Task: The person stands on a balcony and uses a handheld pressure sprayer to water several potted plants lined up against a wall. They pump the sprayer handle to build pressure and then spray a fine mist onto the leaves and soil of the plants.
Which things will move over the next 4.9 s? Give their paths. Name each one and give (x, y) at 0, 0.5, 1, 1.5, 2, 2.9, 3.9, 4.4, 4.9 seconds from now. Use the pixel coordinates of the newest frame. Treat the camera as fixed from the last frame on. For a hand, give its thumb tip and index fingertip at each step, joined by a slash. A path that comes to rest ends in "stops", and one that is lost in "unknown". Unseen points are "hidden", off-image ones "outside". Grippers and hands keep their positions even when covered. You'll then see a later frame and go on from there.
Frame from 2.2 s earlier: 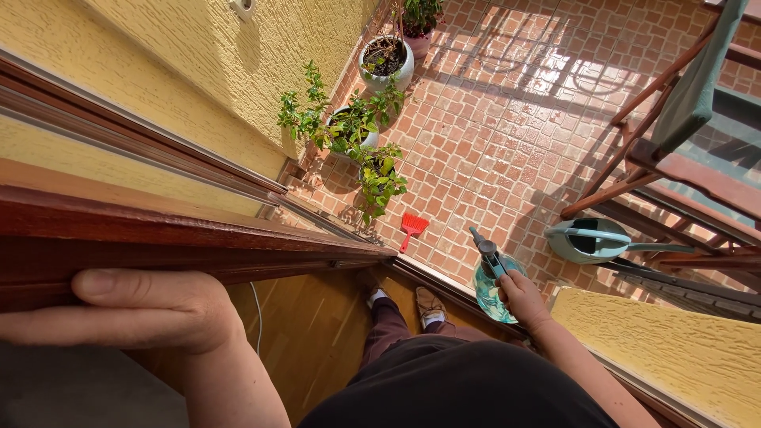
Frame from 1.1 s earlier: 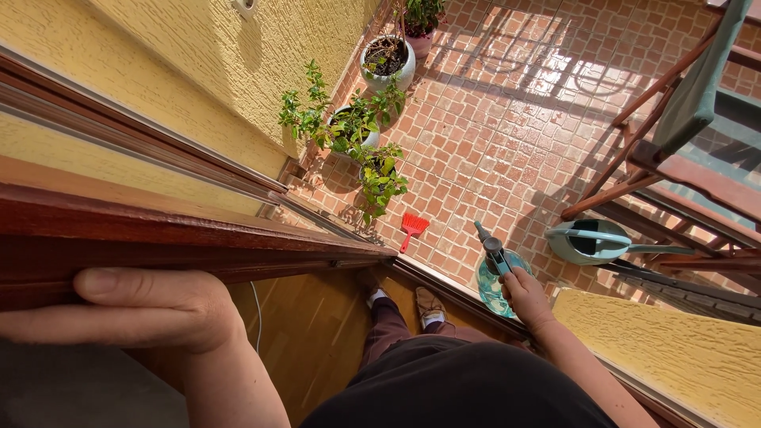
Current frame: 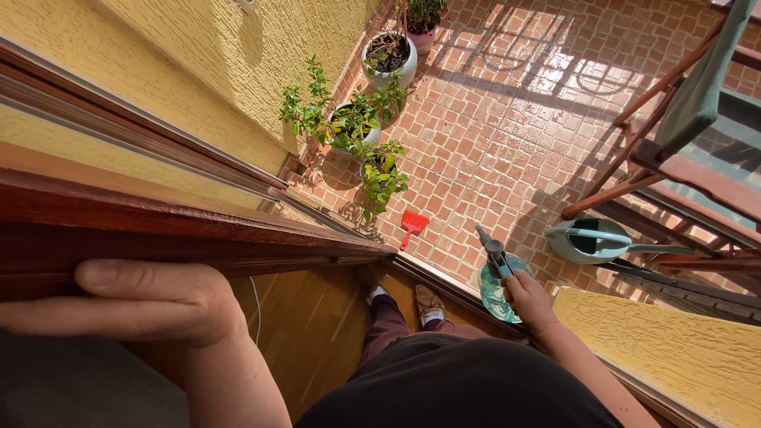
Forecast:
teal handheld pressure sprayer: (503, 278) (504, 283) (515, 291) (512, 290) (514, 288) (492, 292) (485, 299) (487, 300) (479, 293)
left hand: (86, 273)/outside (87, 275)/outside (84, 276)/outside (87, 272)/outside (89, 269)/outside (528, 261)/(500, 233) (528, 233)/(512, 233) (517, 243)/(504, 242) (510, 240)/(500, 232)
right hand: (508, 276)/(503, 288) (510, 280)/(503, 292) (520, 281)/(514, 292) (519, 282)/(512, 293) (520, 278)/(513, 288) (489, 285)/(500, 296) (472, 302)/(479, 315) (473, 303)/(478, 315) (471, 295)/(480, 305)

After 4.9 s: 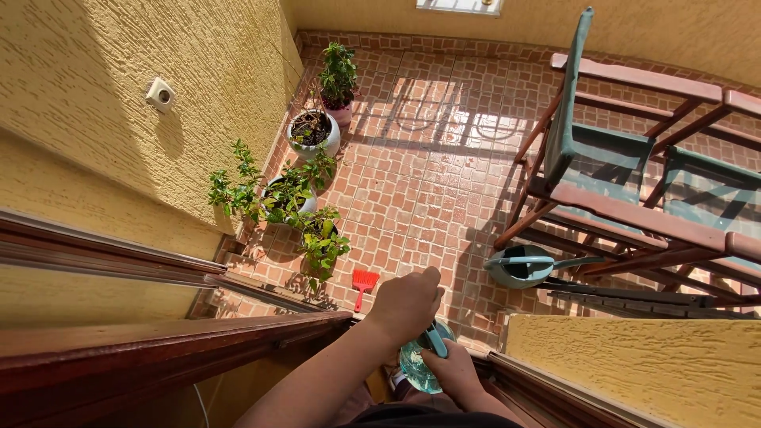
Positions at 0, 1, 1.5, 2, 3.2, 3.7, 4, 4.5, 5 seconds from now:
teal handheld pressure sprayer: (428, 351) (395, 392) (390, 388) (365, 364) (361, 300) (385, 345) (390, 350) (393, 350) (417, 335)
left hand: (440, 294)/(431, 288) outside outside outside outside (160, 378)/outside (120, 405)/outside (88, 413)/outside (27, 417)/outside
right hand: (423, 353)/(433, 361) (394, 396)/(405, 402) (407, 362)/(400, 373) (383, 327)/(376, 352) (360, 250)/(360, 274) (371, 298)/(373, 321) (382, 313)/(383, 334) (386, 319)/(388, 339) (413, 311)/(411, 322)

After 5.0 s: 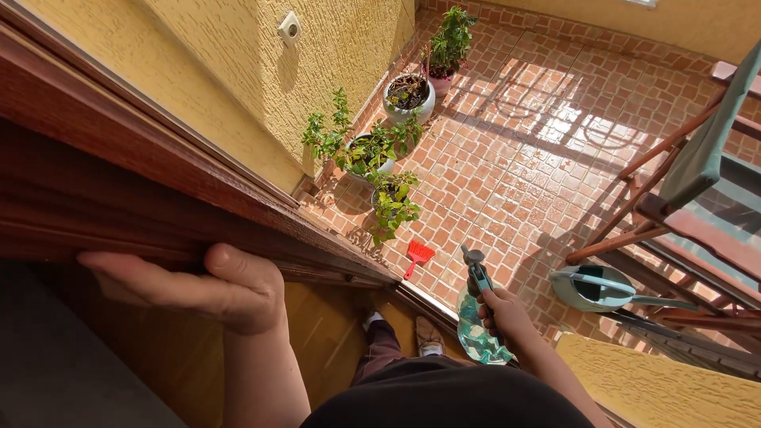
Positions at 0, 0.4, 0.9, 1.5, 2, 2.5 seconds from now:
teal handheld pressure sprayer: (482, 315) (485, 318) (513, 328) (505, 330) stops
left hand: (212, 255)/(105, 267) (185, 256)/(91, 271) (170, 262)/(79, 280) (164, 268)/(78, 286) (165, 267)/(74, 287) (163, 273)/(72, 297)
right hand: (484, 291)/(478, 301) (488, 294)/(483, 304) (521, 307)/(513, 316) (515, 311)/(508, 322) (511, 316)/(506, 328) (514, 317)/(508, 329)

